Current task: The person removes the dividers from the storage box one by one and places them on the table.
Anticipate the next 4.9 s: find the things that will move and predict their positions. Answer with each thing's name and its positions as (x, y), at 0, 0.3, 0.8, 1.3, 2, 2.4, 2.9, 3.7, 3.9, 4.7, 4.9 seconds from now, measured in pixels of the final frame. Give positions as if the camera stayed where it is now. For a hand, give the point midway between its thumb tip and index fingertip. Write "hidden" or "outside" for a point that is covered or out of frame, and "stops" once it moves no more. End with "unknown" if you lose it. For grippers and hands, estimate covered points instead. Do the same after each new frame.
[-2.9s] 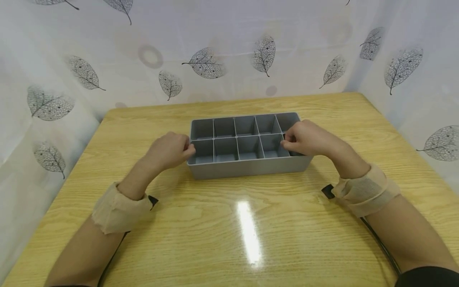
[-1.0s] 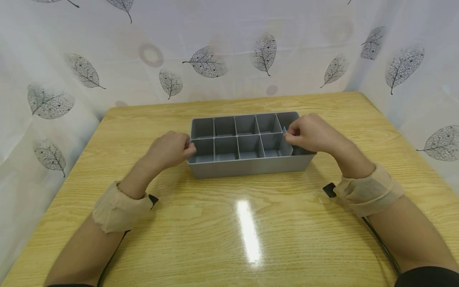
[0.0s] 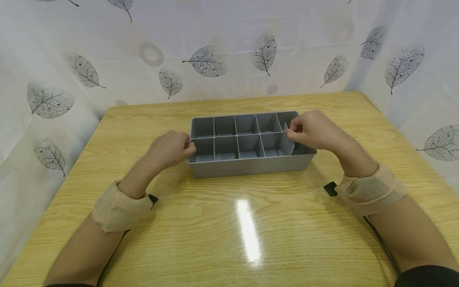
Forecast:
right hand: (294, 135) (293, 135) (294, 133) (294, 130) (296, 127) (296, 126) (295, 126) (298, 126) (298, 125) (303, 124) (303, 124)

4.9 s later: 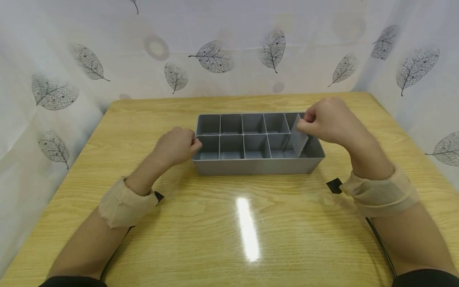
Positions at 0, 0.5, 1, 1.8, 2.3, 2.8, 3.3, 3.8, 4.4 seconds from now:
gray plastic divider: (299, 136) (297, 138) (300, 131) (338, 109) (329, 101) (318, 106) (315, 109) stops
right hand: (313, 124) (310, 126) (311, 122) (350, 98) (340, 93) (327, 98) (328, 100) (329, 79) (297, 85)

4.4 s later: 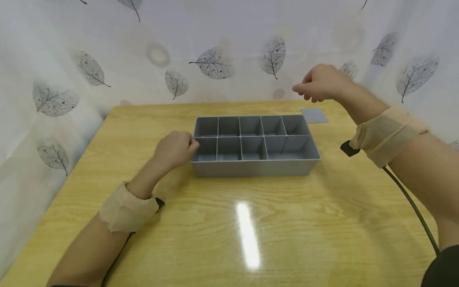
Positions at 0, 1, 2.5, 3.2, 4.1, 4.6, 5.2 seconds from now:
gray plastic divider: (265, 147) (261, 139) (261, 138) (263, 134) (264, 130) (262, 125) (270, 110)
left hand: (189, 149) (190, 139) (187, 148) stops
right hand: (297, 91) (266, 135) (268, 140) (271, 132) (273, 124) (275, 119) (282, 104)

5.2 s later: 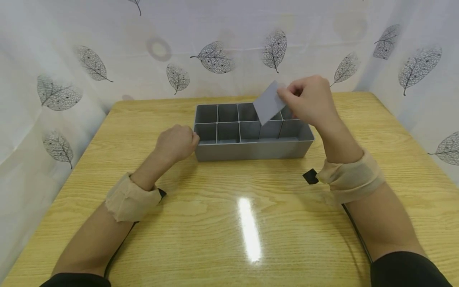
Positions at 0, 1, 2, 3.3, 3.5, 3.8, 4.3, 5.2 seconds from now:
gray plastic divider: (270, 102) hidden (341, 92) (332, 99) (329, 100) (328, 101) (330, 102) (322, 100)
right hand: (283, 96) (333, 69) (347, 93) (350, 105) (348, 106) (348, 107) (346, 108) (330, 90)

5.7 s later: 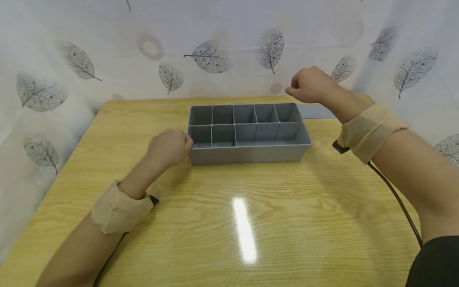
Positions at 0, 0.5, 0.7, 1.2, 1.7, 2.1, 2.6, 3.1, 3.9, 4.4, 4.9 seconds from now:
gray plastic divider: (275, 113) (275, 113) (276, 113) (276, 113) (277, 111) (278, 109) (278, 107) (279, 105) (280, 104) (283, 97) (290, 90)
right hand: (291, 94) (280, 112) (281, 113) (282, 114) (283, 108) (286, 104) (287, 99) (287, 97) (290, 95) (292, 89) (299, 83)

